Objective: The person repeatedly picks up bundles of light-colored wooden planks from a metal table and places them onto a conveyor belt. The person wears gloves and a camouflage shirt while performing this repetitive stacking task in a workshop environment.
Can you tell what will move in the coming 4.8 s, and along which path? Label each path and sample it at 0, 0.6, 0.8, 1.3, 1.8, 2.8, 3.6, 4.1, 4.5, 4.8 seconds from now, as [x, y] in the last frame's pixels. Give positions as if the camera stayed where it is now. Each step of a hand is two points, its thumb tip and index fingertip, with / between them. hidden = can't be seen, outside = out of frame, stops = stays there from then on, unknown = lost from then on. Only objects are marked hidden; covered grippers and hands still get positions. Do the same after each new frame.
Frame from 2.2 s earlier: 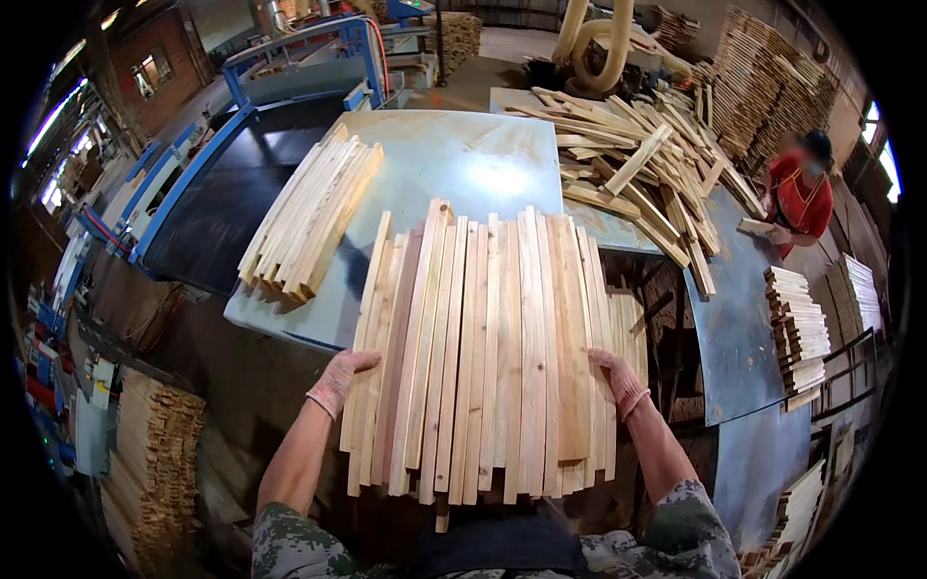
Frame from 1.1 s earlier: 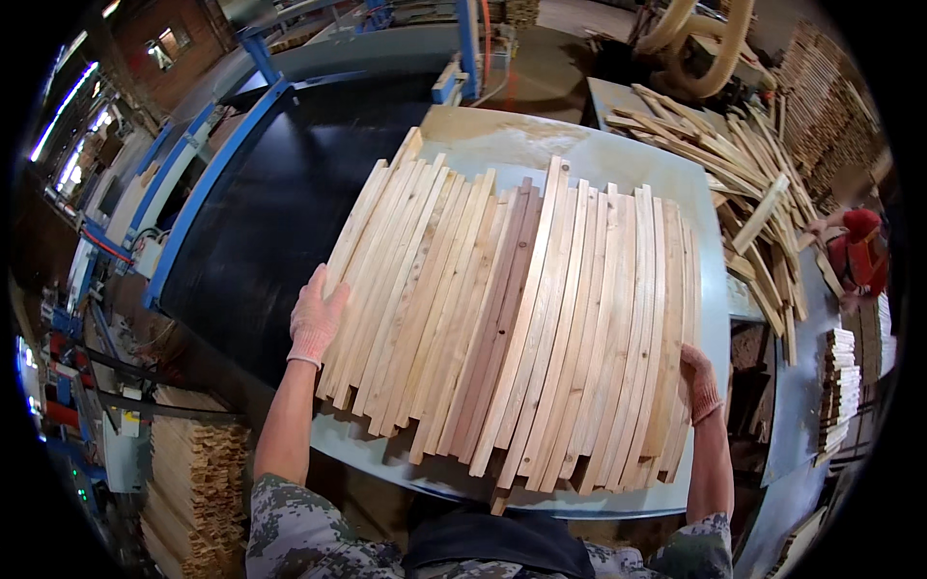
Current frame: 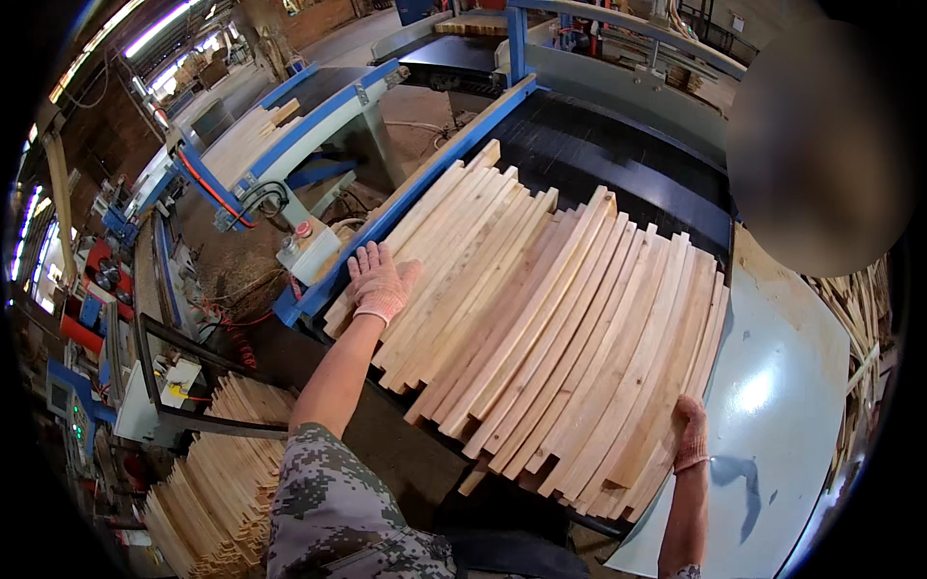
wide bundle of pale and reddish planks: [579, 347] [566, 327] [560, 325] [566, 327] [571, 330] [633, 373] [625, 376] [633, 371] [622, 367] [622, 367]
small bundle of pale planks: [442, 268] [432, 246] stops
narrow bundle of pale planks: hidden hidden hidden hidden hidden [704, 415] [710, 426] [720, 430] [714, 431] [712, 424]
left hand: [412, 263]/[379, 242] [465, 286]/[476, 264] [474, 288]/[487, 271] [494, 289]/[495, 270] [530, 322]/[536, 286] [673, 434]/[682, 387] [665, 422]/[673, 391] [689, 431]/[676, 402] [697, 437]/[674, 414] [697, 428]/[676, 403]
right hand: [681, 401]/[680, 392] [646, 363]/[660, 373] [650, 354]/[676, 348] [632, 345]/[648, 335] [623, 359]/[649, 358] [720, 416]/[734, 404] [716, 382]/[732, 361] [726, 392]/[751, 366] [737, 424]/[755, 408] [730, 424]/[727, 421]

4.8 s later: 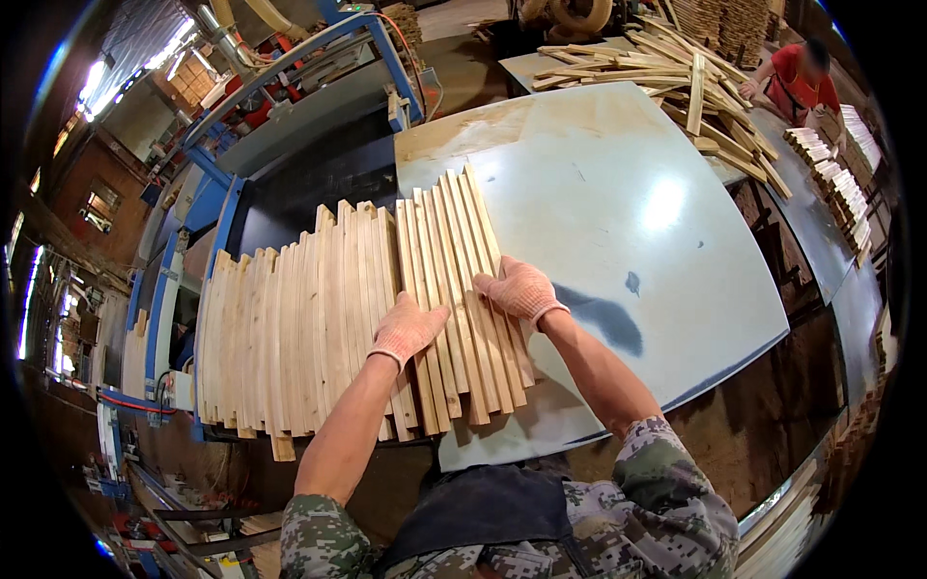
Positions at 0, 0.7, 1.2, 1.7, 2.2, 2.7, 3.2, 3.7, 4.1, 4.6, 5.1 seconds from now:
wide bundle of pale and reddish planks: [352, 318] [352, 318] [352, 318] [370, 321] [339, 170] stops
narrow bundle of pale planks: [458, 297] [511, 310] [500, 311] stops
left hand: [441, 312]/[409, 309] [488, 327]/[467, 308] [272, 347]/[267, 327] [189, 383]/[167, 381] [227, 424]/[239, 420] [364, 501]/[370, 503] [389, 439]/[391, 447] [449, 460]/[442, 467] [539, 476]/[531, 470] [599, 433]/[591, 432] [742, 492]/[741, 492]
right hand: [483, 280]/[501, 276] [533, 299]/[563, 275] [459, 312]/[483, 266] [421, 326]/[441, 307] [415, 304]/[436, 291] [410, 371]/[423, 353] [474, 476]/[481, 467] [562, 534]/[560, 538] [578, 571]/[574, 576] [637, 564]/[629, 562] outside

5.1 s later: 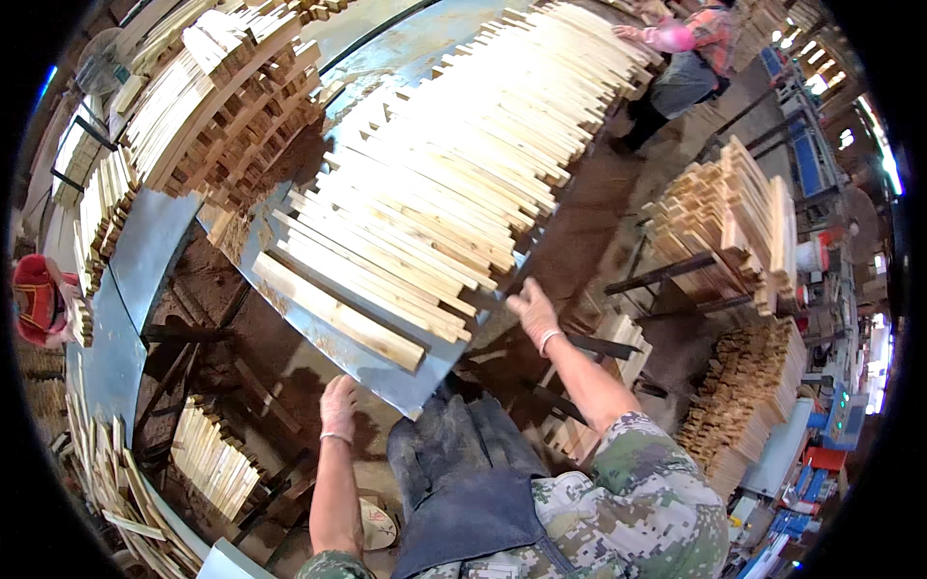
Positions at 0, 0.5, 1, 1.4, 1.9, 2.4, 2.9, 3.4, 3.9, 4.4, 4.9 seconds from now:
wide bundle of pale planks: [377, 268] [393, 232] [377, 263] [364, 272] [344, 401] outside outside outside outside outside outside
left hand: [346, 378]/[348, 377] [360, 314]/[366, 327] [299, 325]/[288, 334] [321, 335]/[318, 341] [348, 457]/[352, 445] outside outside outside outside stops
right hand: [509, 301]/[522, 281] [534, 217]/[550, 208] [488, 225]/[492, 208] [448, 236]/[451, 226] [433, 334]/[427, 324] [277, 501]/[267, 478] outside/[247, 572] outside outside outside outside

